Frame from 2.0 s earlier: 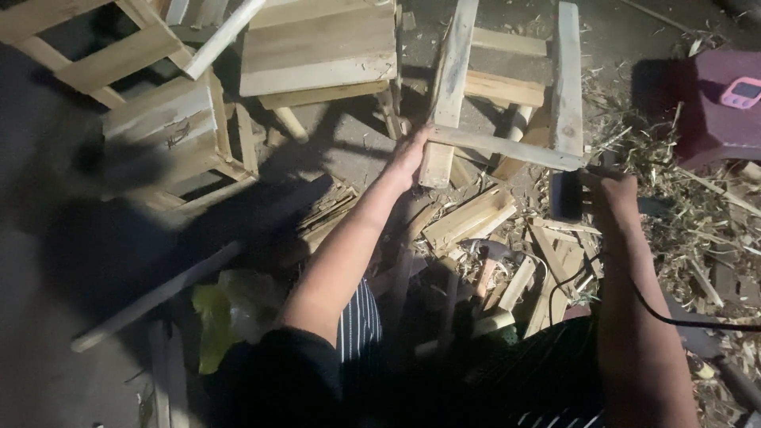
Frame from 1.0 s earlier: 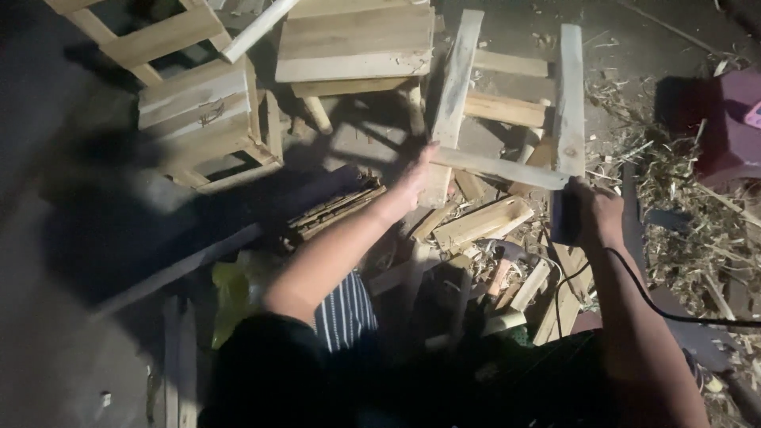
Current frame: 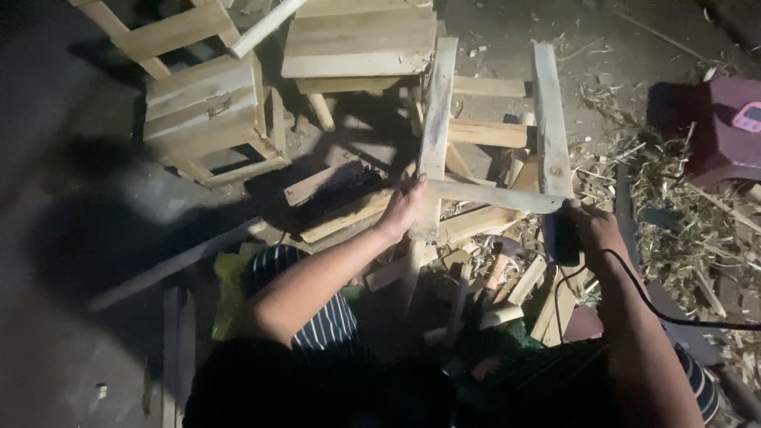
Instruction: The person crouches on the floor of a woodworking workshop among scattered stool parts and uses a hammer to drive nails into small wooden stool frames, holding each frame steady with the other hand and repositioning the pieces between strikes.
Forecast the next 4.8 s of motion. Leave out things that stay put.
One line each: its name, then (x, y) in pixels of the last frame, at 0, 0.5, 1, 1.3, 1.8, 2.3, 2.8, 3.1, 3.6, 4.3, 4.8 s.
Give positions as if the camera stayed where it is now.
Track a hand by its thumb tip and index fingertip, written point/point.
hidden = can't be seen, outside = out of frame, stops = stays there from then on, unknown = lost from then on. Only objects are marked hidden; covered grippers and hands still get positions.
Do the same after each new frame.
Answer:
left hand: (422, 182)/(426, 169) (420, 184)/(421, 191) (415, 190)/(413, 186) (412, 190)/(417, 189) (413, 180)/(443, 193) (412, 180)/(438, 193) (423, 181)/(435, 186) (382, 168)/(387, 175) (372, 217)/(371, 210) (394, 229)/(398, 219) (416, 186)/(418, 178)
right hand: (572, 204)/(564, 216) (577, 213)/(580, 219) (581, 214)/(576, 220) (582, 217)/(580, 222) (584, 210)/(576, 215) (576, 213)/(572, 215) (580, 205)/(578, 212) (614, 205)/(606, 211) (586, 269)/(604, 269) (593, 260)/(600, 261) (583, 203)/(580, 209)

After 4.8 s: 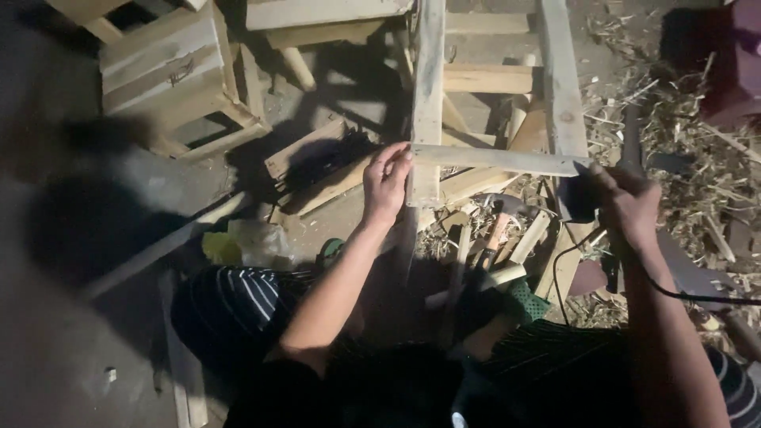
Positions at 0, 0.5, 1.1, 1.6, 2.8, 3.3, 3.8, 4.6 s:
thin flat wooden slat: (499, 159) (498, 145) (290, 180) (285, 192) (348, 191) stops
left hand: (408, 159)/(410, 148) (380, 142)/(376, 130) (322, 173)/(316, 149) (309, 185)/(307, 178) (374, 192)/(373, 173) (381, 190)/(384, 171) (380, 190)/(382, 173) (380, 183)/(374, 167)
right hand: (597, 169)/(593, 175) (616, 149)/(613, 152) (332, 142)/(339, 145) (331, 174)/(335, 172) (397, 183)/(392, 180) (383, 162)/(379, 161) (380, 163)/(372, 159) (379, 171)/(377, 165)

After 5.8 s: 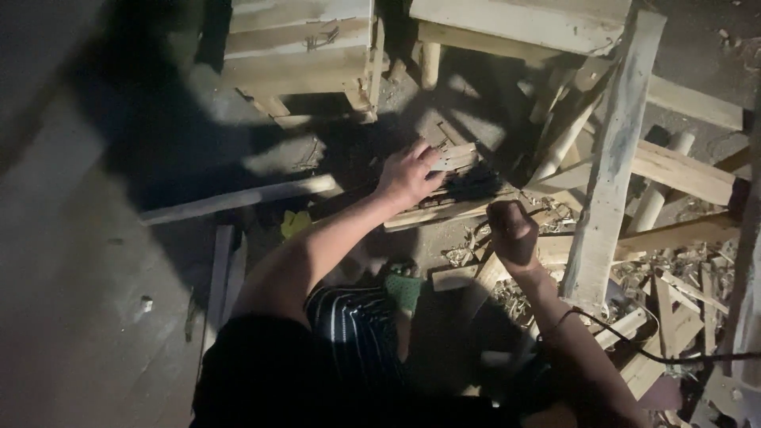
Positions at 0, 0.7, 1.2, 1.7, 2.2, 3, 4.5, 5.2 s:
claw hammer with wooden handle: hidden hidden hidden hidden hidden hidden (559, 283) (477, 170)
left hand: (442, 176)/(437, 160) (431, 173)/(428, 163) (434, 176)/(431, 161) (436, 176)/(434, 159) (433, 165)/(428, 163) (447, 160)/(444, 162) (437, 159)/(437, 160) (436, 158)/(436, 160)
right hand: (491, 210)/(490, 210) (457, 167)/(454, 160) (447, 166)/(445, 156) (445, 171)/(446, 156) (441, 170)/(440, 162) (529, 233)/(530, 213) (564, 308)/(561, 292) (473, 195)/(480, 174)

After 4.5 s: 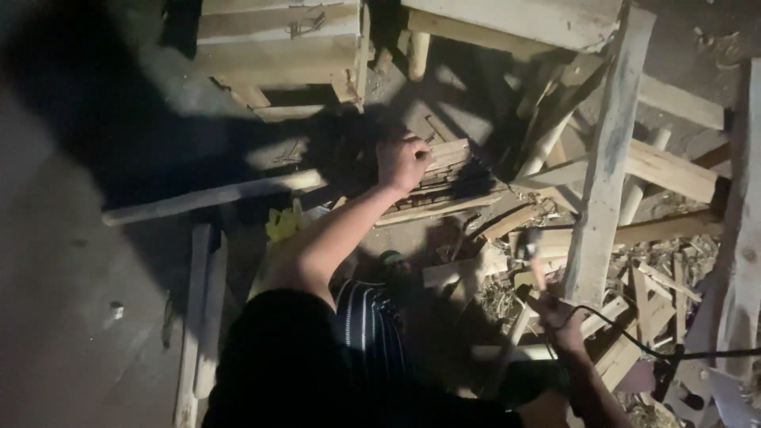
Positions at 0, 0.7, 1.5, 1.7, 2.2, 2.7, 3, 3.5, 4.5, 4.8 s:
claw hammer with wooden handle: (539, 276) (469, 166) (472, 170) (483, 163) (483, 168) (472, 169) (469, 171) (463, 166) (455, 180) (449, 180)
left hand: (428, 153)/(428, 154) (426, 152)/(426, 154) (426, 151)/(426, 155) (423, 146)/(426, 154) (415, 151)/(420, 154) (415, 157)/(419, 158) (419, 161)/(423, 155) (410, 157)/(419, 154) (410, 152)/(415, 158) (418, 154)/(417, 148)
right hand: (544, 299)/(540, 284) (465, 191)/(472, 170) (473, 193)/(475, 179) (479, 186)/(483, 170) (482, 190)/(486, 173) (470, 196)/(479, 169) (469, 193)/(477, 166) (462, 186)/(462, 161) (460, 205)/(459, 174) (460, 205)/(451, 181)

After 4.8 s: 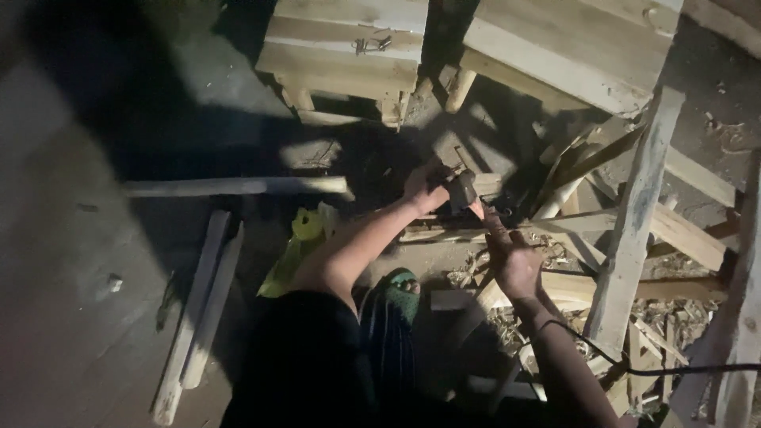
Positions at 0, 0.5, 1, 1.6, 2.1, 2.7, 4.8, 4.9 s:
claw hammer with wooden handle: (479, 212) (482, 211) (509, 205) (516, 214) (509, 223) (500, 249) (525, 228) (539, 223)
left hand: (448, 183)/(447, 178) (445, 187)/(442, 185) (445, 190)/(440, 188) (447, 189)/(443, 188) (445, 190)/(441, 189) (443, 188)/(443, 177) (475, 194)/(467, 186) (473, 195)/(469, 187)
right hand: (485, 236)/(482, 212) (484, 236)/(485, 211) (504, 229)/(519, 200) (505, 244)/(517, 211) (497, 241)/(504, 216) (496, 280)/(495, 264) (520, 249)/(531, 226) (531, 242)/(544, 219)

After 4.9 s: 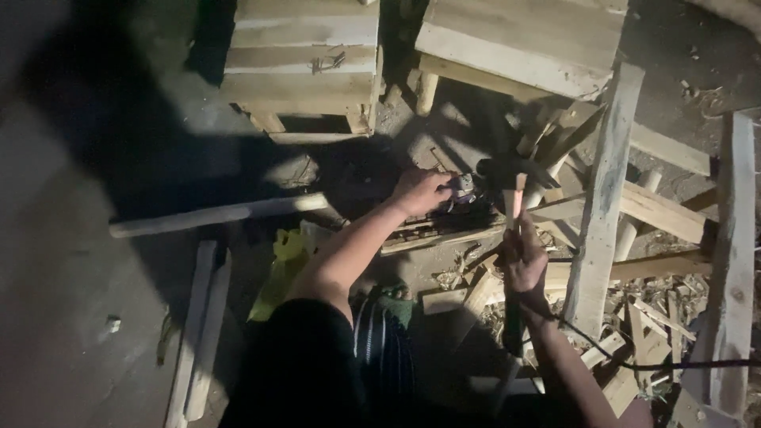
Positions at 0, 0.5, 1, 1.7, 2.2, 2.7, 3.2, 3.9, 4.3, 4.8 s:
claw hammer with wooden handle: (516, 212) (521, 212) (472, 226) (519, 225) (501, 234) (501, 229) (503, 201) (504, 208) (481, 214) (501, 227)
left hand: (450, 192)/(447, 185) (445, 185)/(442, 180) (441, 171)/(439, 177) (446, 190)/(445, 177) (445, 191)/(441, 175) (444, 191)/(432, 181) (441, 192)/(434, 186) (442, 193)/(437, 179) (439, 195)/(432, 181) (439, 200)/(432, 188)
right hand: (510, 232)/(521, 207) (512, 231)/(530, 208) (489, 250)/(481, 228) (512, 253)/(524, 227) (491, 272)/(495, 261) (496, 261)/(501, 240) (494, 227)/(509, 198) (501, 225)/(516, 199) (478, 230)/(488, 208) (498, 254)/(507, 224)

